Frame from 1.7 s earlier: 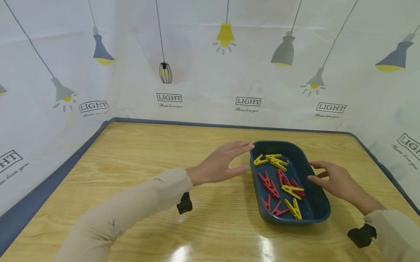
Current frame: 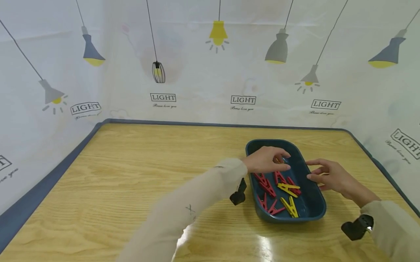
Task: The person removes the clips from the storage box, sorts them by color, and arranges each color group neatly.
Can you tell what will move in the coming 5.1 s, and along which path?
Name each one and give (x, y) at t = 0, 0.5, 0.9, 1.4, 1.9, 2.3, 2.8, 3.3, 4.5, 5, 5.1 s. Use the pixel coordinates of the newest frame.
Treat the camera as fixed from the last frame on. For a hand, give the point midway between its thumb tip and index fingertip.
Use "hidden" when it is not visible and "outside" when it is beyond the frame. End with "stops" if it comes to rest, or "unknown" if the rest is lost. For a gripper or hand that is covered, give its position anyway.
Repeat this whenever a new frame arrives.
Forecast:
left hand: (287, 161) (283, 162) (283, 166) (280, 171) (279, 172) (278, 174) (278, 174) (279, 174) (279, 172) (278, 167) (277, 167)

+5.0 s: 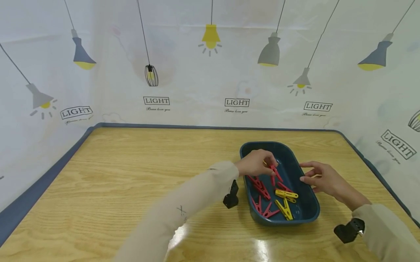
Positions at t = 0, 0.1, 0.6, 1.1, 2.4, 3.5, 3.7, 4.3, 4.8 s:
red clothespin: (275, 174) (274, 175) (260, 167) (242, 163) (229, 176) stops
left hand: (272, 169) (271, 169) (259, 163) (241, 157) (230, 167) (230, 167) (229, 165) (234, 160) (257, 167)

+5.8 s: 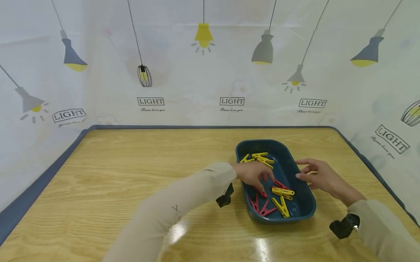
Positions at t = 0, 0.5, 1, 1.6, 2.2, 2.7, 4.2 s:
red clothespin: (262, 192) (262, 192) (264, 193) (266, 192) (269, 185) (258, 171) (215, 171)
left hand: (267, 184) (264, 187) (263, 188) (264, 191) (268, 184) (260, 172) (219, 167)

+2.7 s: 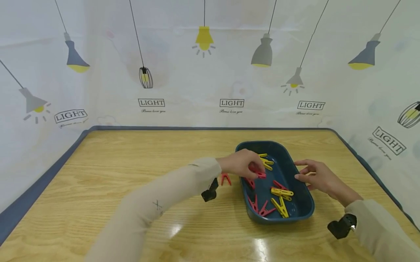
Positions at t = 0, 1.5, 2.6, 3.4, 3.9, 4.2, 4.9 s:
red clothespin: (257, 172) (214, 171) (211, 174) stops
left hand: (260, 173) (218, 168) (212, 169) (210, 173) (208, 169) (214, 163) (269, 172)

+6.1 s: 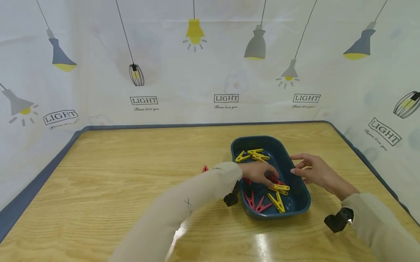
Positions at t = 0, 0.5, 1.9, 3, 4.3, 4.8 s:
red clothespin: (277, 182) (275, 183) (272, 186) (249, 165) (192, 171) (191, 173)
left hand: (273, 180) (272, 181) (270, 181) (248, 161) (192, 167) (192, 170)

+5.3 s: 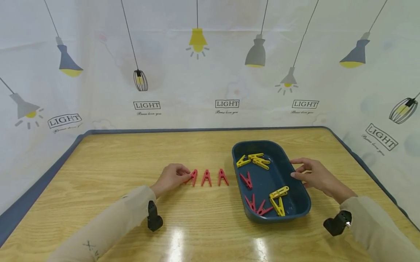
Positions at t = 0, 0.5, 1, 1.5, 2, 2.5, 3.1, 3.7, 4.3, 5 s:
left hand: (192, 173) (192, 175) (191, 175) (192, 168) (223, 167) (247, 170) (258, 170) (257, 172) (254, 177) (256, 178)

